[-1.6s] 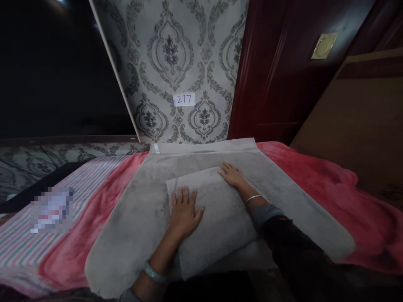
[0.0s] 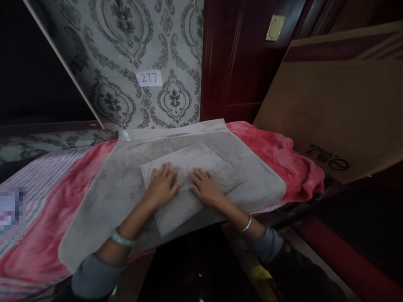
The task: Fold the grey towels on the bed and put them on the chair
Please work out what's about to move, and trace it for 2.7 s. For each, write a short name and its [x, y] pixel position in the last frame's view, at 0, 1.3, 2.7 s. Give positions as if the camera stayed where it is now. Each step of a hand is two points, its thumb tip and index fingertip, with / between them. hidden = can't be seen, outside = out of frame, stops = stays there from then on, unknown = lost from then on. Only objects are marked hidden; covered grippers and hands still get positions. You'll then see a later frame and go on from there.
small folded grey towel: [188, 185] [187, 185] [183, 165]
left hand: [178, 184]/[175, 170] [144, 165]/[138, 161] [137, 165]/[137, 165]
right hand: [192, 186]/[190, 174] [217, 201]/[227, 185] [210, 146]/[208, 143]

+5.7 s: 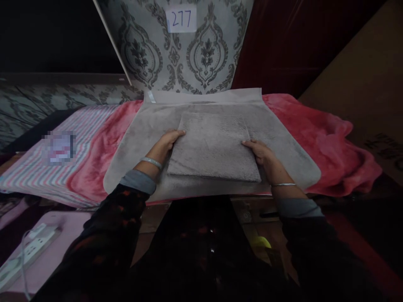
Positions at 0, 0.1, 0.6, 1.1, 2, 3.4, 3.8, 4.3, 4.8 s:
left hand: [186, 133]/[184, 132] [188, 129]/[185, 129] [189, 127]/[186, 122] [209, 169]/[214, 155] [209, 165]/[204, 149] [199, 180]/[204, 166] [198, 186]/[203, 169] [192, 183]/[196, 166] [192, 185]/[195, 168]
right hand: [240, 143]/[240, 141] [239, 139]/[239, 137] [238, 138]/[239, 134] [244, 163]/[250, 149] [225, 162]/[222, 150] [200, 155]/[191, 148] [197, 127]/[193, 120] [184, 146]/[177, 136] [182, 122]/[179, 118]

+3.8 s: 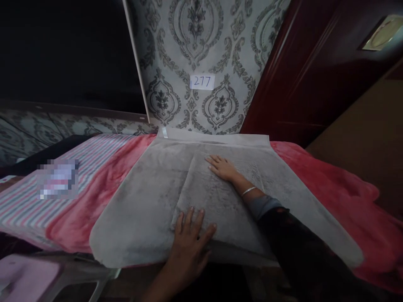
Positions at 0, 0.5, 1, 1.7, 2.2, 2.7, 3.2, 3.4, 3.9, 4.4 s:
small folded grey towel: [224, 197] [223, 198] [222, 199] [227, 192] [230, 198] [229, 196] [235, 199] [234, 201] [231, 200] [228, 202]
left hand: [208, 249]/[216, 227] [201, 244]/[209, 223] [200, 245]/[206, 223] [202, 239]/[207, 219] [212, 242]/[219, 221] [211, 239]/[218, 218] [193, 230]/[194, 212] [181, 220]/[178, 204] [172, 213]/[175, 204] [178, 210]/[187, 205]
right hand: [209, 168]/[206, 160] [195, 190]/[188, 177] [194, 161]/[191, 155] [256, 200]/[254, 187] [289, 241]/[284, 226] [276, 240]/[272, 230] [263, 242]/[258, 238] [250, 238]/[249, 236] [228, 227]/[233, 224] [256, 256]/[251, 256]

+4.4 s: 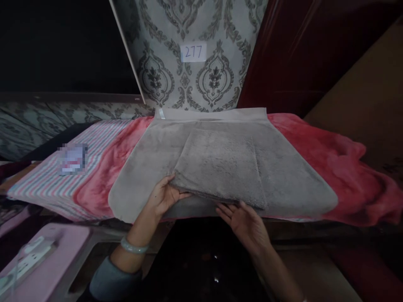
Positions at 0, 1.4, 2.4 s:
left hand: [176, 174]/[184, 171] [218, 171]/[218, 156] [214, 144]/[215, 138]
right hand: [241, 200]/[238, 202] [235, 146]/[235, 137] [211, 165]/[209, 154]

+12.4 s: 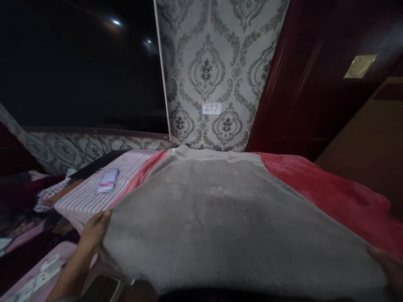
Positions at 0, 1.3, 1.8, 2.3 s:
large grey towel with pale band: [217, 210] [216, 192] [216, 190] [214, 188]
left hand: [112, 212]/[113, 217] [170, 151]/[169, 151] [165, 153]/[166, 152] [180, 151]/[179, 148]

